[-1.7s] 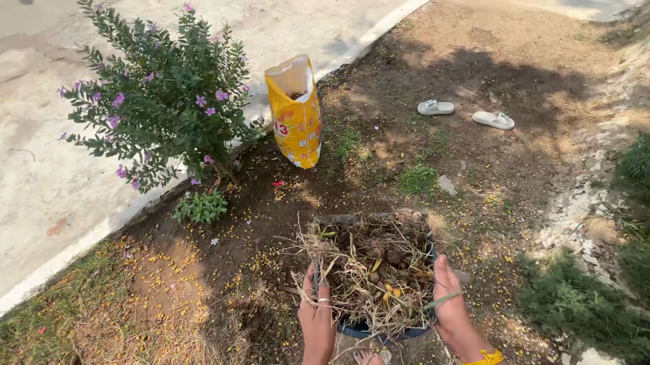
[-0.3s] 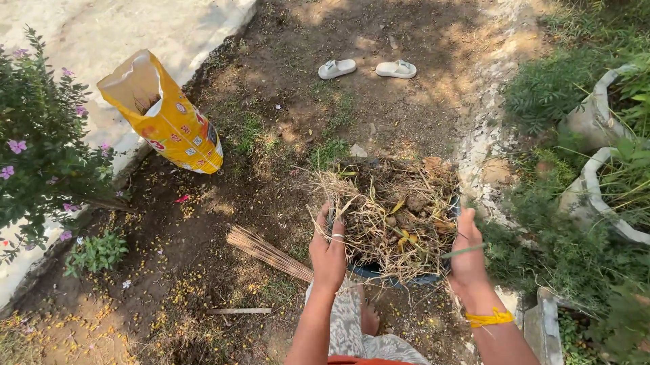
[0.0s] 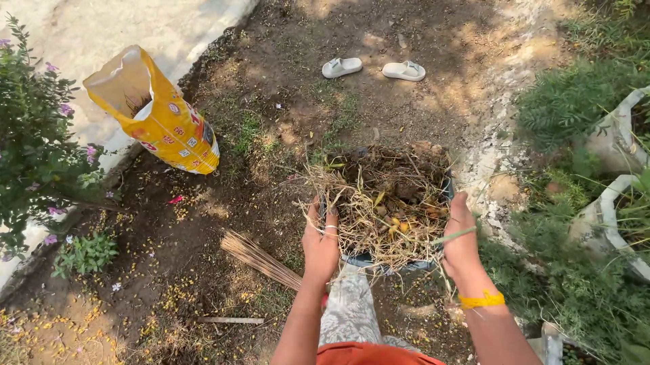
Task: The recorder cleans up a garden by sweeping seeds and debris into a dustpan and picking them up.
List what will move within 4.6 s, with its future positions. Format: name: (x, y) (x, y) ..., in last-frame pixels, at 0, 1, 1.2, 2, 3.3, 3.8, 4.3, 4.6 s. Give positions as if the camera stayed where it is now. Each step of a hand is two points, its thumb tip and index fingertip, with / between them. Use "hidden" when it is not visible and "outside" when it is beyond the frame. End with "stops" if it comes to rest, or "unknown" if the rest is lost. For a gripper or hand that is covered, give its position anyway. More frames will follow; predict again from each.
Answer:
blue plastic dustpan: (391, 215) (296, 56) (290, 35) (241, 37) (196, 61) (198, 66) (177, 56) (164, 49)
yellow printed sack: (155, 115) (155, 115) (155, 115) (155, 115) (155, 115) (206, 99) (200, 85) (188, 81)
pile of dry grass and debris: (384, 208) (289, 44) (281, 27) (230, 28) (182, 65) (183, 70) (150, 58) (134, 47)
left hand: (331, 213)/(320, 198) (267, 76)/(245, 74) (265, 64)/(240, 66) (231, 63)/(215, 74) (182, 86)/(185, 104) (186, 90)/(188, 105) (162, 74)/(173, 90) (157, 62)/(150, 90)
right hand: (462, 197)/(454, 193) (331, 8)/(325, 21) outside outside (183, 32)/(186, 41) (175, 36)/(175, 36) (165, 2)/outside (141, 12)/(138, 5)

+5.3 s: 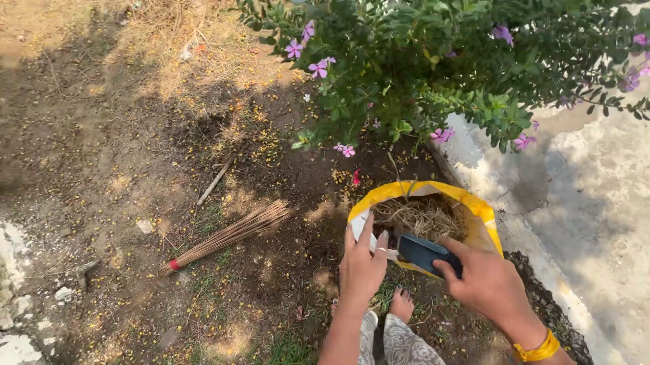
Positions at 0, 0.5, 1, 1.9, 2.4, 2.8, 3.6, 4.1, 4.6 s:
blue plastic dustpan: (427, 254) outside outside outside outside (66, 231) (272, 213) (247, 212) (247, 212)
stick broom with red band: (225, 236) (225, 236) (225, 236) (225, 236) (225, 236) (225, 236) (242, 235) (199, 221) (243, 252)
yellow printed sack: (427, 225) (423, 193) (423, 193) (423, 193) (423, 193) hidden hidden hidden hidden
left hand: (384, 238)/(366, 212) outside/(273, 351) outside outside outside (89, 250)/(100, 249) (224, 249)/(218, 241) (227, 255)/(220, 253) (240, 280)/(244, 278)
right hand: (438, 263)/(442, 238) outside outside outside (11, 254)/(7, 243) (121, 259)/(121, 251) (274, 222)/(284, 220) (204, 236)/(208, 229) (234, 257)/(237, 249)

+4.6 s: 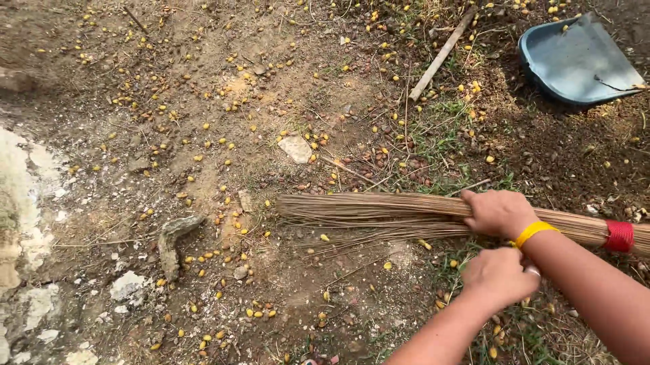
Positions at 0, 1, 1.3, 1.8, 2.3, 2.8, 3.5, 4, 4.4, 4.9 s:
stick broom with red band: (462, 216) (437, 214) (419, 139) (350, 205) (245, 191) (231, 192) (274, 180) (386, 150) (222, 169) (293, 139)
left hand: (533, 274)/(523, 271) (408, 222)/(422, 224) (409, 217)/(415, 211) (387, 208)/(352, 223) (298, 203)/(262, 205) (282, 202)/(248, 213) (318, 196)/(277, 200) (404, 183)/(365, 149) (284, 171)/(237, 199) (323, 168)/(304, 162)
right hand: (467, 219)/(469, 201) (404, 215)/(417, 201) (416, 150)/(445, 146) (354, 185)/(366, 177) (354, 178)/(363, 176) (371, 150)/(367, 161) (405, 113)/(397, 135) (432, 113)/(420, 133) (416, 130)/(409, 142) (413, 128)/(402, 145)

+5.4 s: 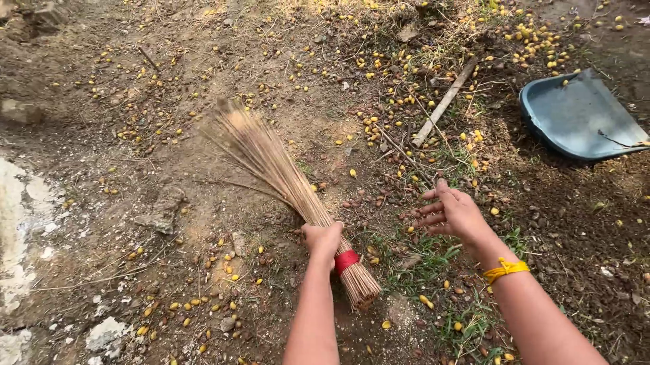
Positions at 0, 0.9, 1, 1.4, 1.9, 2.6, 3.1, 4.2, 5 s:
blue plastic dustpan: (581, 117) (581, 117) (581, 117) (581, 117) (469, 46) (447, 41) stops
stick broom with red band: (300, 198) (403, 199) (410, 181) outside (500, 174) (541, 219) (557, 224) outside (334, 341)
left hand: (338, 224)/(313, 219) (428, 237)/(415, 227) (440, 225)/(424, 211) (582, 305)/(589, 260) (515, 248)/(492, 219) (505, 283)/(497, 259) (511, 285)/(505, 258) (351, 239)/(332, 224) (298, 322)/(311, 288)
right hand: (439, 183)/(423, 199) (413, 191)/(422, 197) (409, 194)/(437, 187) (649, 253)/(646, 253) (481, 173)/(495, 174) (513, 217)/(534, 226) (537, 221)/(557, 232) (331, 270)/(330, 263) (351, 355)/(358, 336)

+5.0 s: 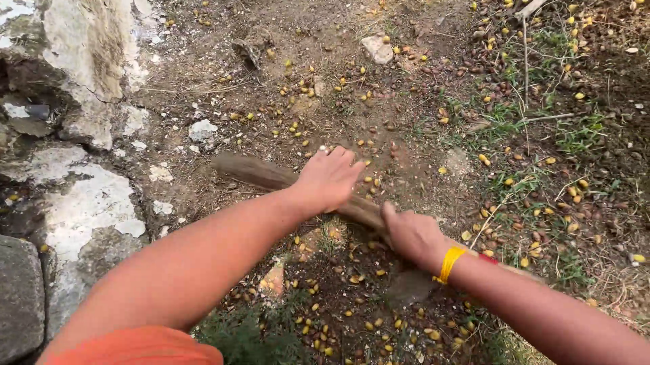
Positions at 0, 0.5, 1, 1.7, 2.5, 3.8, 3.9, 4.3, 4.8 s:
stick broom with red band: (371, 214) (382, 236) (417, 254) (592, 256) outside (601, 358) (537, 312) (573, 334) (553, 327)
left hand: (345, 186)/(361, 162) (373, 249)/(397, 185) (383, 237)/(396, 186) (434, 286)/(470, 247) (483, 303)/(481, 261) outside outside outside outside
right hand: (384, 226)/(393, 215) (401, 256)/(407, 224) (425, 270)/(440, 245) (601, 273)/(621, 255) outside outside/(567, 343) (578, 318)/(546, 282) outside/(604, 315) (546, 338)/(544, 290)

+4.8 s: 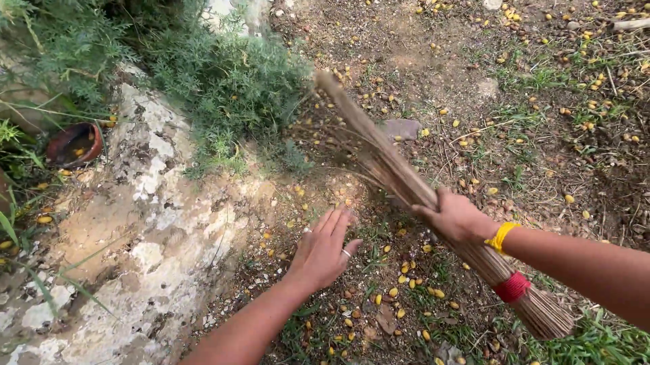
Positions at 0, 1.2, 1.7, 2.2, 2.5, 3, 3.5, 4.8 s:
stick broom with red band: (435, 210) (332, 247) (280, 271) (324, 227) (323, 243) (336, 236) (322, 245) (344, 242)
left hand: (361, 242)/(350, 209) (365, 306)/(318, 268) (327, 321)/(275, 292) (343, 270)/(314, 219) (337, 269)/(306, 232) (350, 257)/(326, 222) (344, 284)/(311, 247) (357, 233)/(314, 219)
right hand: (422, 201)/(446, 193) (309, 259)/(333, 206) (264, 276)/(266, 226) (308, 198)/(323, 163) (313, 220)/(323, 184) (324, 210)/(331, 175) (312, 231)/(313, 192) (307, 214)/(299, 172)

